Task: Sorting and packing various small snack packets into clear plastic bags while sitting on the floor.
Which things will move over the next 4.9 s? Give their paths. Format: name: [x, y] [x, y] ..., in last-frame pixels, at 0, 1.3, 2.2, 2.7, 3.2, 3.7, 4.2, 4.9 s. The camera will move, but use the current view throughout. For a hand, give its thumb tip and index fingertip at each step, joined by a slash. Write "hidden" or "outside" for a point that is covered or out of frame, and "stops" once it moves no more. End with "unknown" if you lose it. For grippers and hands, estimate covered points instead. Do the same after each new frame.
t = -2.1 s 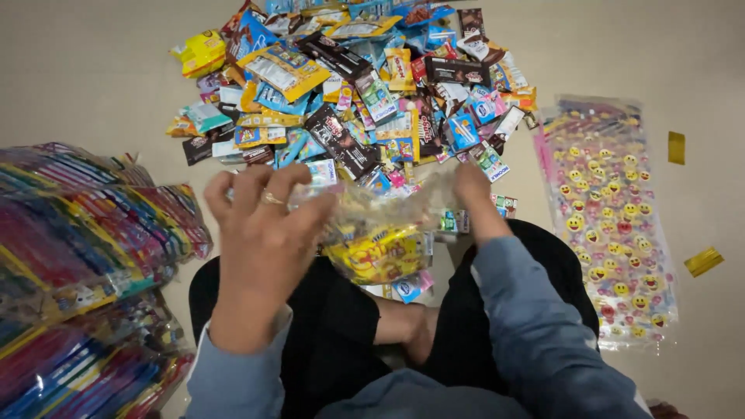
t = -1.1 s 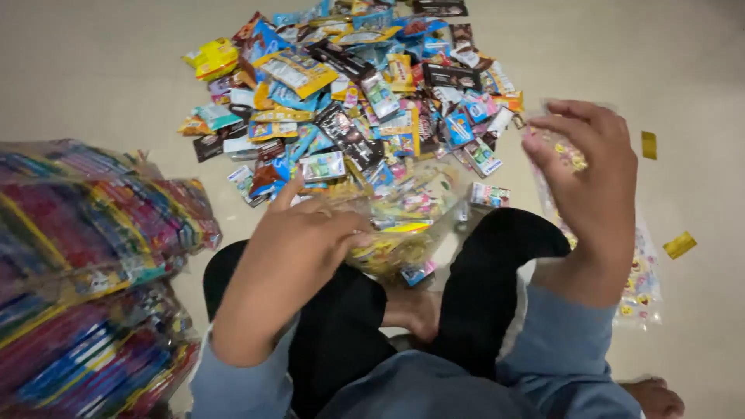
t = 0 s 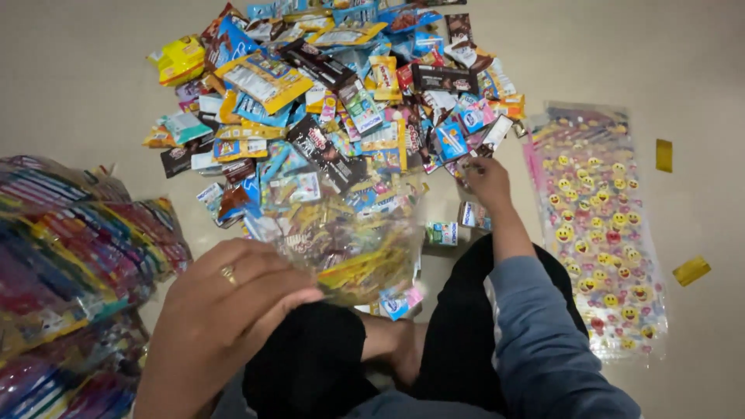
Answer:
clear smiley-print plastic bag: [349, 242] [346, 255] [345, 272] [346, 268] [361, 299] [352, 302] [355, 284] [351, 294]
dark brown wafer packet: [417, 137] [527, 105] [324, 297] [326, 292] [324, 329] hidden hidden hidden
left hand: [308, 301]/[310, 284] [326, 325]/[330, 313] [323, 345]/[315, 344] [315, 360]/[329, 339] [337, 392]/[360, 380] [349, 401]/[347, 381] [336, 351]/[342, 348] [326, 358]/[336, 345]
right hand: [469, 176]/[469, 163] [624, 130]/[682, 122] [506, 143]/[500, 113] [432, 153]/[429, 144] [405, 154]/[406, 157] [368, 152]/[361, 144] [324, 143]/[317, 131] [327, 145]/[315, 134]

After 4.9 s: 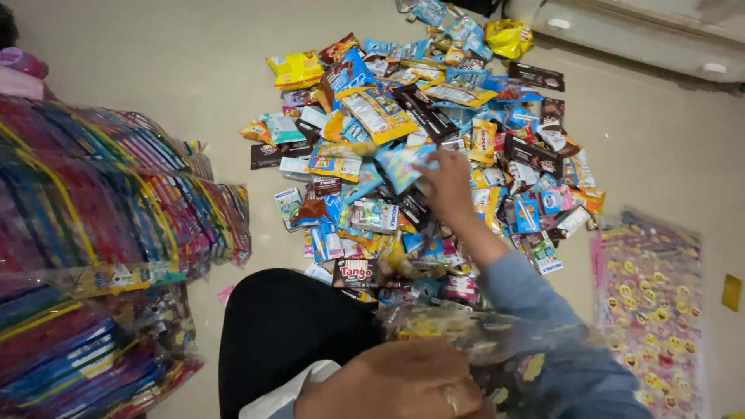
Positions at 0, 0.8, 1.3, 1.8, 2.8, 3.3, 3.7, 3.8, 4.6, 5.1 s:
clear smiley-print plastic bag: [501, 355] [530, 414] [478, 351] [497, 347] [488, 305] [462, 292] [446, 284] [444, 282] [488, 355] [468, 342]
dark brown wafer packet: hidden [492, 393] [492, 387] [491, 380] hidden hidden hidden hidden [466, 403] [460, 355]
light blue snack packet: [404, 165] [535, 390] [488, 398] [520, 399] [526, 351] [507, 320] [496, 302] [497, 304] hidden hidden
small orange snack packet: [589, 200] [589, 200] [589, 200] [589, 200] [589, 200] [588, 207] [643, 205] [659, 203] [489, 375] [476, 388]
left hand: [467, 412]/[474, 401] outside/[482, 415] [417, 336]/[440, 328] outside [433, 337]/[447, 318] unknown
right hand: [422, 181]/[415, 169] [597, 399]/[573, 376] [744, 344]/[728, 305] outside [690, 279]/[688, 274] [610, 212]/[602, 212] [650, 215]/[651, 216] [668, 216]/[666, 220] [533, 403]/[539, 416] outside

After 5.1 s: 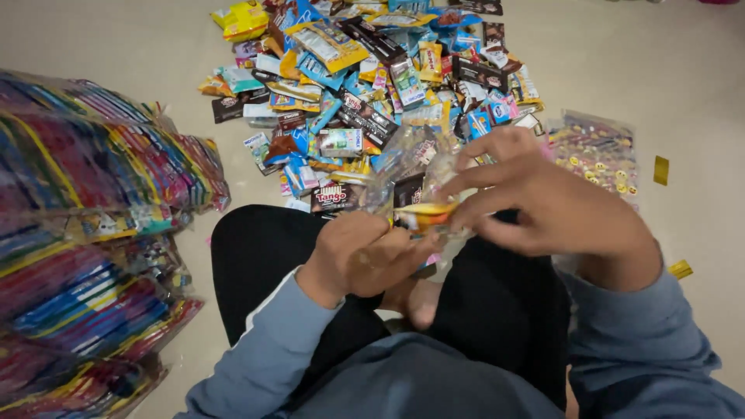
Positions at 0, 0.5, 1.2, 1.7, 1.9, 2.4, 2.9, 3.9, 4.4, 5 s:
clear smiley-print plastic bag: [413, 180] [415, 190] [416, 197] [183, 126] outside [54, 231] [98, 212] [66, 226] [137, 247] [137, 247]
light blue snack packet: hidden hidden hidden [264, 155] [112, 194] [145, 248] [165, 211] hidden hidden hidden
small orange snack packet: [424, 214] [410, 235] [401, 249] [220, 188] [85, 222] [131, 260] [154, 232] [113, 246] hidden hidden
clear smiley-print plastic bag: [600, 175] [600, 175] [600, 175] [600, 175] [600, 175] [600, 175] [600, 175] [600, 175] [600, 175] [630, 210]
left hand: [429, 241]/[408, 245] [432, 236]/[406, 236] [405, 229]/[386, 195] [156, 149]/[189, 165] [8, 203]/[31, 197] [93, 258]/[103, 253] [97, 225]/[116, 225] [196, 240]/[172, 219] [199, 231]/[187, 248] [309, 196]/[299, 194]
right hand: [481, 226]/[459, 232] [506, 250]/[508, 113] [433, 200]/[428, 196] [515, 153]/[502, 146] [502, 152]/[491, 146] [482, 157]/[476, 151] [476, 160]/[472, 152] [575, 204]/[580, 198] [546, 252]/[567, 244] [589, 242]/[589, 242]

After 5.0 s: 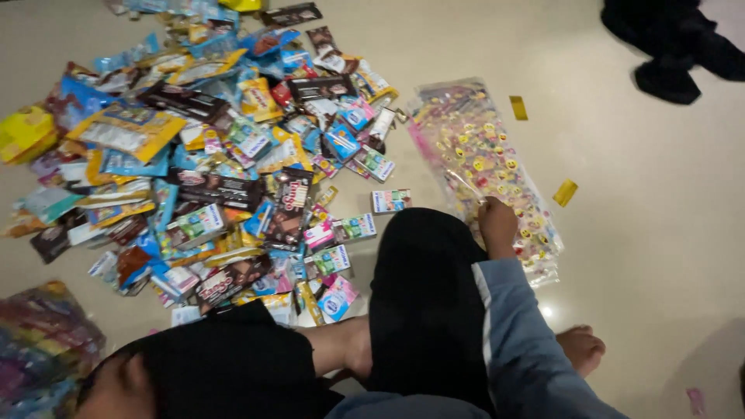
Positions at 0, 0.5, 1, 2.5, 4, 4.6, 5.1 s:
clear smiley-print plastic bag: [487, 180] [311, 232] [276, 248] [294, 252] [292, 252] [300, 272] [289, 280]
blue and pink milk carton: [336, 298] [336, 298] [336, 298] [317, 347] [321, 297] [302, 292] [289, 273]
left hand: [146, 335]/[142, 333] [207, 284]/[243, 269] [230, 284]/[222, 280] [307, 302]/[263, 274] [300, 297]/[294, 273] [294, 263]/[298, 244] [246, 285]/[243, 249]
right hand: [484, 206]/[485, 205] [368, 256]/[354, 249] [337, 287]/[323, 277] [317, 336]/[283, 281] [318, 305]/[316, 261] [321, 253]/[308, 247] [340, 227]/[315, 217]

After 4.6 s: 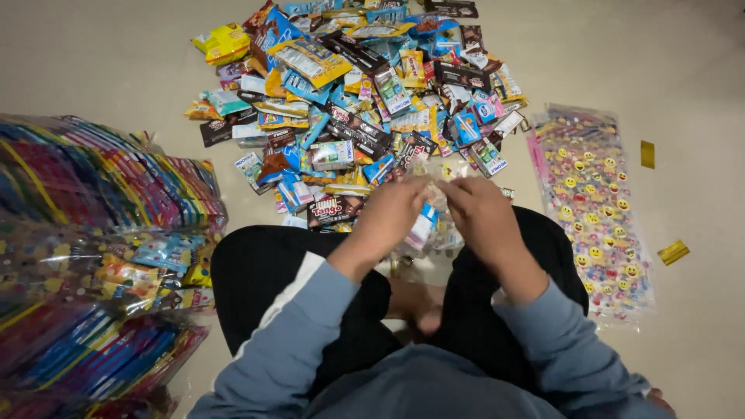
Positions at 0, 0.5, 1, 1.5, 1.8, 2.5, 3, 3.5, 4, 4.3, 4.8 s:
clear smiley-print plastic bag: [436, 204] [436, 201] [436, 201] [418, 207] [397, 207] [416, 253] [417, 264] [421, 277] [414, 271] [432, 267] [434, 252]
blue and pink milk carton: [421, 226] [428, 201] [403, 224] [393, 247] [396, 235] [389, 240] [383, 253] [377, 274] hidden hidden hidden
yellow and white snack packet: [413, 122] [413, 122] [413, 122] [413, 122] [413, 122] [413, 122] [448, 102] [430, 242] [385, 256] [386, 274] [400, 250]
left hand: [430, 197]/[434, 185] [388, 200]/[396, 171] [360, 158]/[407, 139] [346, 154]/[374, 161] [353, 185]/[356, 152] [354, 238]/[372, 189] [360, 251]/[393, 201] [352, 244]/[385, 193] [345, 242]/[384, 196] [340, 273]/[379, 255] [371, 253]/[381, 219]
right hand: [448, 200]/[440, 192] [490, 176]/[472, 161] [558, 171]/[524, 152] [513, 152]/[476, 147] [517, 126]/[504, 109] [423, 144]/[417, 145] [479, 131]/[470, 115] [519, 293]/[534, 305] [459, 272]/[441, 247] [513, 272]/[475, 246] [506, 224]/[479, 210]

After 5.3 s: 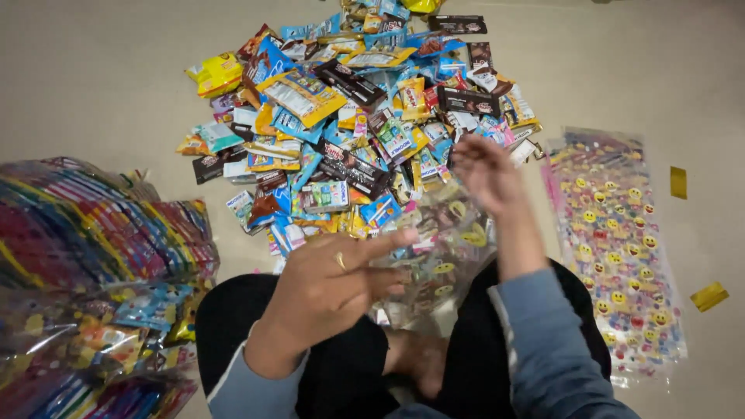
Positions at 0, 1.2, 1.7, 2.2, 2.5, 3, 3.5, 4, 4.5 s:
clear smiley-print plastic bag: [440, 256] [450, 285] [443, 286] [440, 275] [438, 263] [438, 270] [447, 276] [445, 277] [449, 263]
gold stick snack: hidden [546, 261] [414, 291] hidden hidden hidden hidden hidden hidden
small pink candy packet: hidden [406, 223] [406, 223] [406, 223] [406, 213] [470, 161] [429, 338] hidden hidden
left hand: [398, 281]/[374, 289] [426, 315]/[409, 306] [412, 312]/[395, 311] [402, 300]/[387, 299] [408, 292]/[390, 288] [406, 301]/[397, 301] [416, 326]/[426, 325] [405, 313]/[422, 307] [401, 299]/[416, 299]
right hand: [480, 150]/[465, 148] [524, 277]/[607, 229] [477, 294]/[480, 229] [438, 185]/[438, 177] [410, 213]/[404, 202] [496, 150]/[506, 125] [503, 275]/[536, 225] [462, 168]/[462, 153] [402, 214]/[404, 199]

